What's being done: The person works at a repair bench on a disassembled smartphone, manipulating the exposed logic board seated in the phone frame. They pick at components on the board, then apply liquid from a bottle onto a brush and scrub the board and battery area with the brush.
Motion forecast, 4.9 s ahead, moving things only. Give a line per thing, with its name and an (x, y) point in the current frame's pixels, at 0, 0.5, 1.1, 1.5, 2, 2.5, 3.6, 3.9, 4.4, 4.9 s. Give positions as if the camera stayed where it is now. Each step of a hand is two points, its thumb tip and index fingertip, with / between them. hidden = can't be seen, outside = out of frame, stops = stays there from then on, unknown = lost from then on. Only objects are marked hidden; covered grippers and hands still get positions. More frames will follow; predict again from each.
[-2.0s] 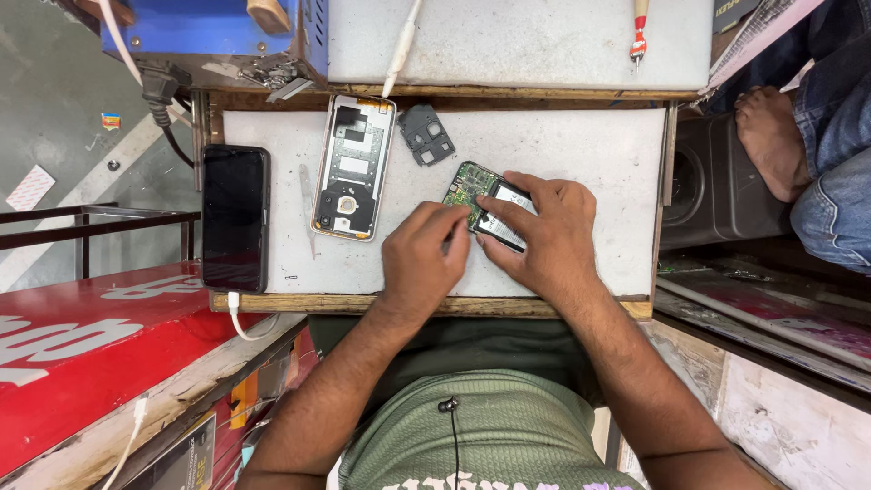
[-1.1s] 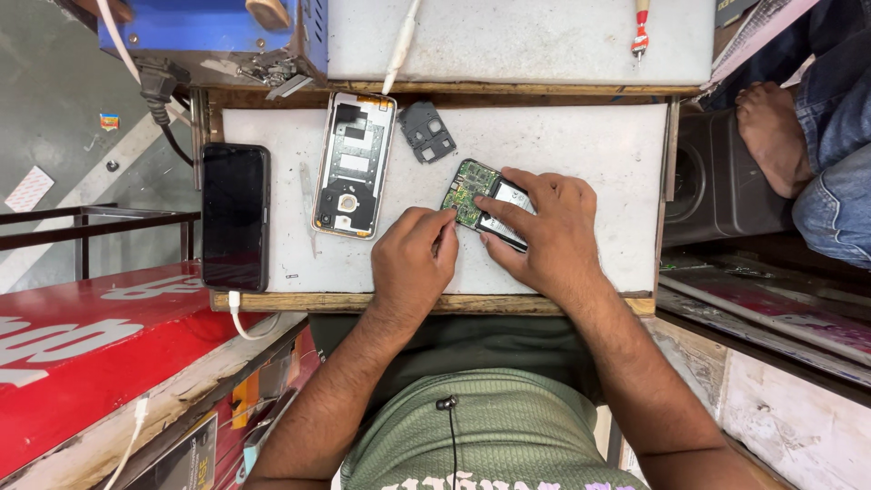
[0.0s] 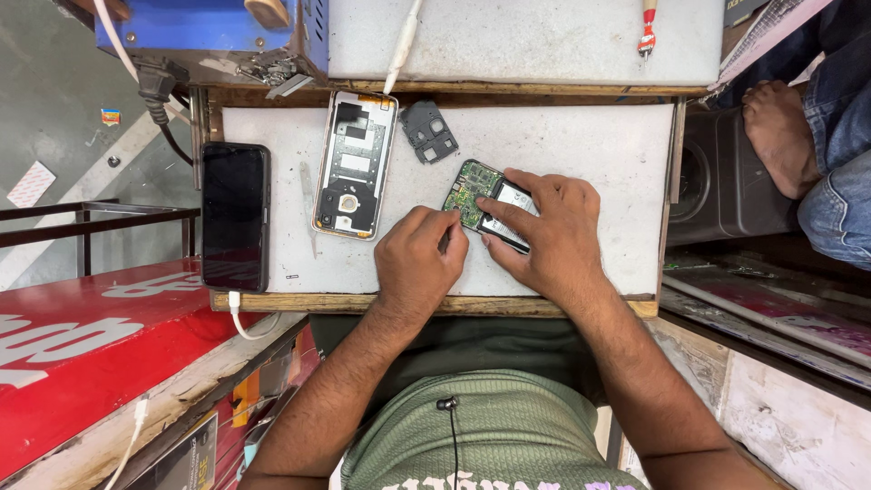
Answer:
small thin metal pick: (448, 235) (448, 234) (448, 236) (447, 234) (447, 235) (448, 235) (448, 235) (430, 225) (420, 268) (454, 256)
left hand: (456, 224)/(453, 215) (457, 221)/(454, 213) (458, 224)/(454, 214) (457, 222)/(455, 212) (456, 224)/(453, 215) (457, 221)/(454, 213) (457, 223)/(456, 215) (432, 233)/(428, 206) (433, 251)/(435, 241) (463, 246)/(465, 235)
right hand: (487, 239)/(482, 205) (489, 241)/(483, 207) (488, 240)/(482, 206) (487, 240)/(481, 206) (487, 241)/(483, 208) (489, 240)/(482, 205) (487, 240)/(482, 206) (488, 252)/(485, 204) (507, 259)/(498, 208) (488, 272)/(490, 235)

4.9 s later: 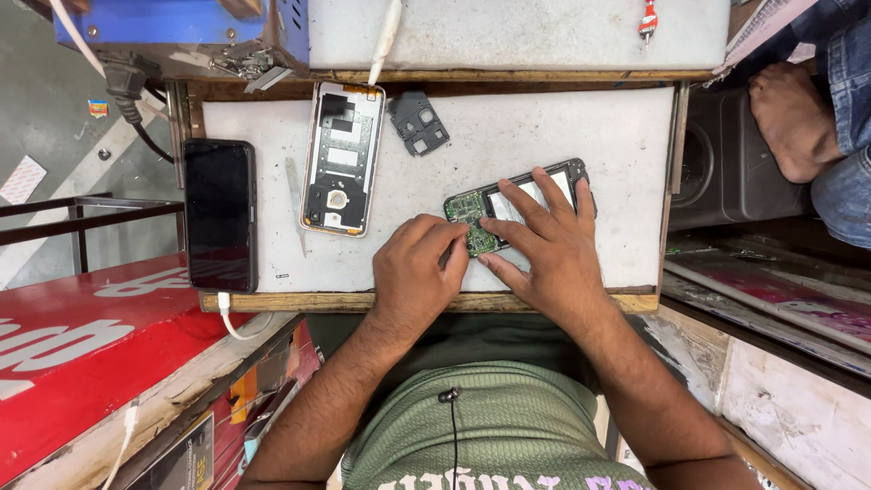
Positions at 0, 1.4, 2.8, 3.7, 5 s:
right hand: (484, 265)/(486, 227) (484, 263)/(487, 226) (482, 263)/(488, 226) (482, 263)/(487, 226) (493, 236)/(491, 218)

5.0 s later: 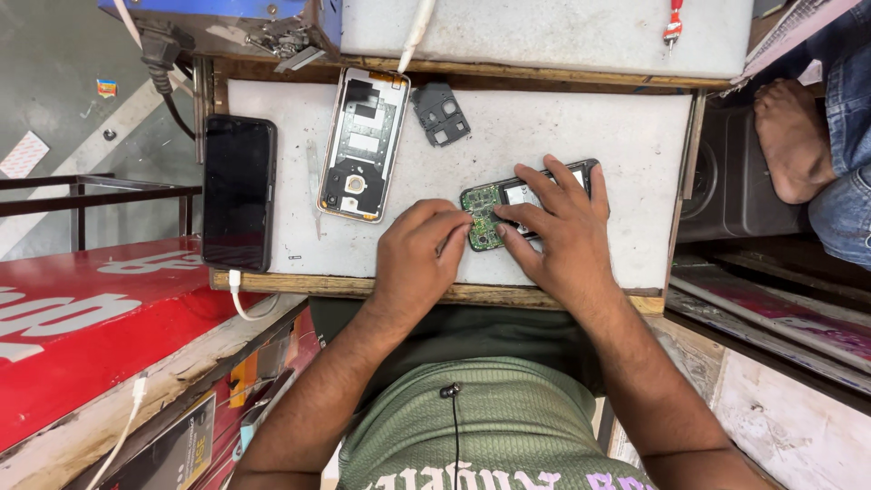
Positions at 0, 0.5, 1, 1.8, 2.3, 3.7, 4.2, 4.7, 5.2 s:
right hand: (502, 233)/(501, 216) (499, 233)/(499, 219) (500, 234)/(500, 219) (500, 234)/(501, 219) (501, 233)/(502, 221) (478, 241)/(495, 195) stops

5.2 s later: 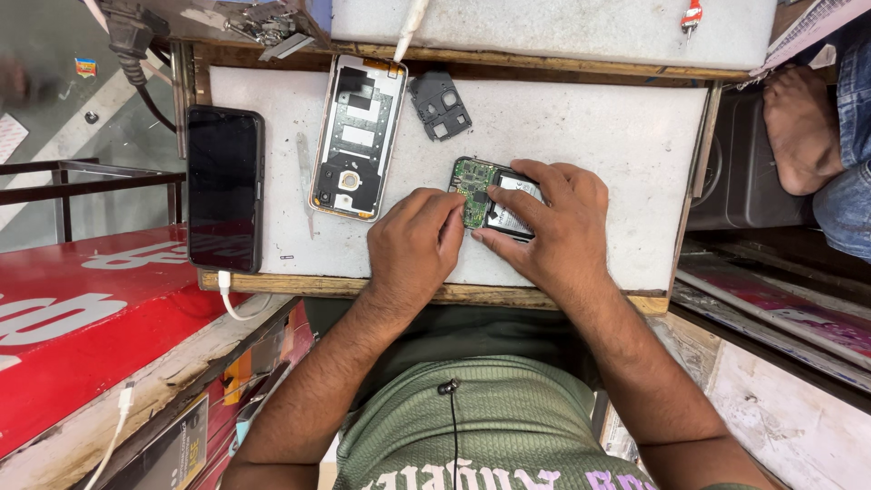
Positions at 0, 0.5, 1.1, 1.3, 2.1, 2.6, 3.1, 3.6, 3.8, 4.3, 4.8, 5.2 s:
opened smartphone with exposed green logic board: (519, 203) (519, 202) (522, 216) (523, 215) (509, 223) stops
left hand: (458, 210)/(457, 198) (458, 208)/(455, 195) (428, 228)/(425, 219) (444, 227)/(445, 212) (455, 219)/(454, 204) stops
right hand: (477, 238)/(493, 195) (477, 238)/(494, 193) (491, 259)/(489, 206) (483, 256)/(485, 206) (467, 247)/(481, 208) stops

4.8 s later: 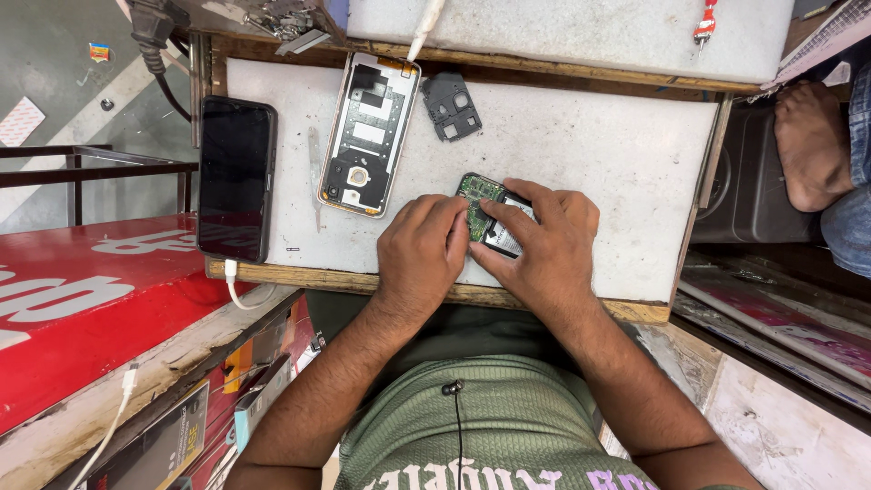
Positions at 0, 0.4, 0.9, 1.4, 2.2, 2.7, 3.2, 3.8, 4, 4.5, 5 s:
opened smartphone with exposed green logic board: (514, 223) (514, 223) (515, 222) (514, 223) (517, 219) (542, 203) (464, 196) (459, 205) stops
small thin metal pick: hidden hidden (450, 229) (447, 227) (443, 209) (432, 240) (454, 232) hidden hidden hidden hidden
left hand: (461, 215)/(459, 201) (463, 217)/(461, 202) (463, 216)/(458, 204) (458, 212)/(454, 202) (435, 213)/(434, 202) (449, 226)/(449, 214) (474, 215)/(474, 199) (510, 208)/(510, 191) (507, 214)/(506, 199) stops
right hand: (469, 248)/(487, 207) (469, 249)/(487, 206) (471, 249)/(487, 207) (470, 249)/(486, 207) (481, 252)/(488, 206) (529, 179)/(534, 162) (526, 206)/(514, 162) (521, 210)/(512, 164) (522, 215)/(511, 169) stops

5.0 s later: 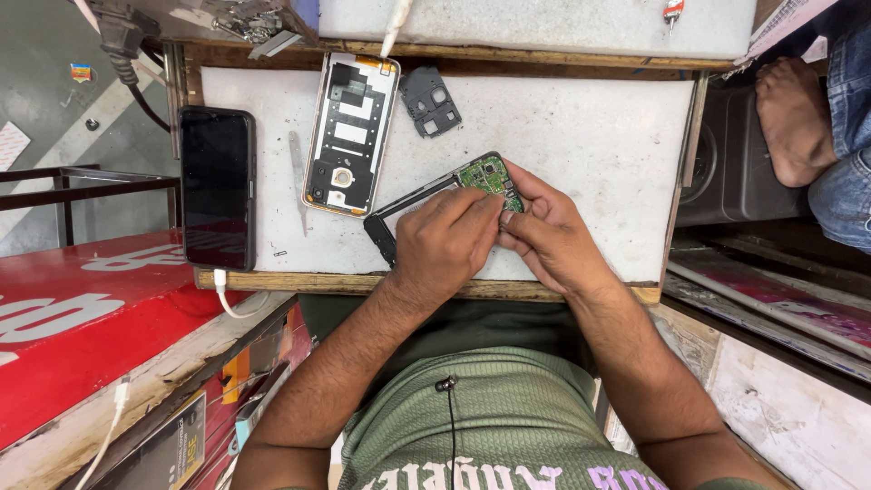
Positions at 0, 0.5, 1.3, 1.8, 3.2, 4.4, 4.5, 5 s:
opened smartphone with exposed green logic board: (446, 208) (445, 207) (445, 208) (445, 208) (446, 208) (517, 208) (518, 207) (524, 211)
small thin metal pick: hidden hidden hidden hidden hidden (420, 226) (425, 222) (467, 208)
left hand: (494, 211)/(496, 194) (491, 207)/(492, 192) (493, 210)/(495, 193) (494, 213)/(497, 194) (494, 212)/(495, 193) (439, 211)/(436, 200) (445, 207)/(443, 193) (481, 196)/(479, 180)
right hand: (506, 214)/(493, 163) (505, 213)/(493, 162) (506, 215)/(493, 164) (506, 215)/(494, 162) (504, 214)/(491, 163) (518, 220)/(525, 163) (519, 241)/(533, 176) (510, 248)/(523, 184)

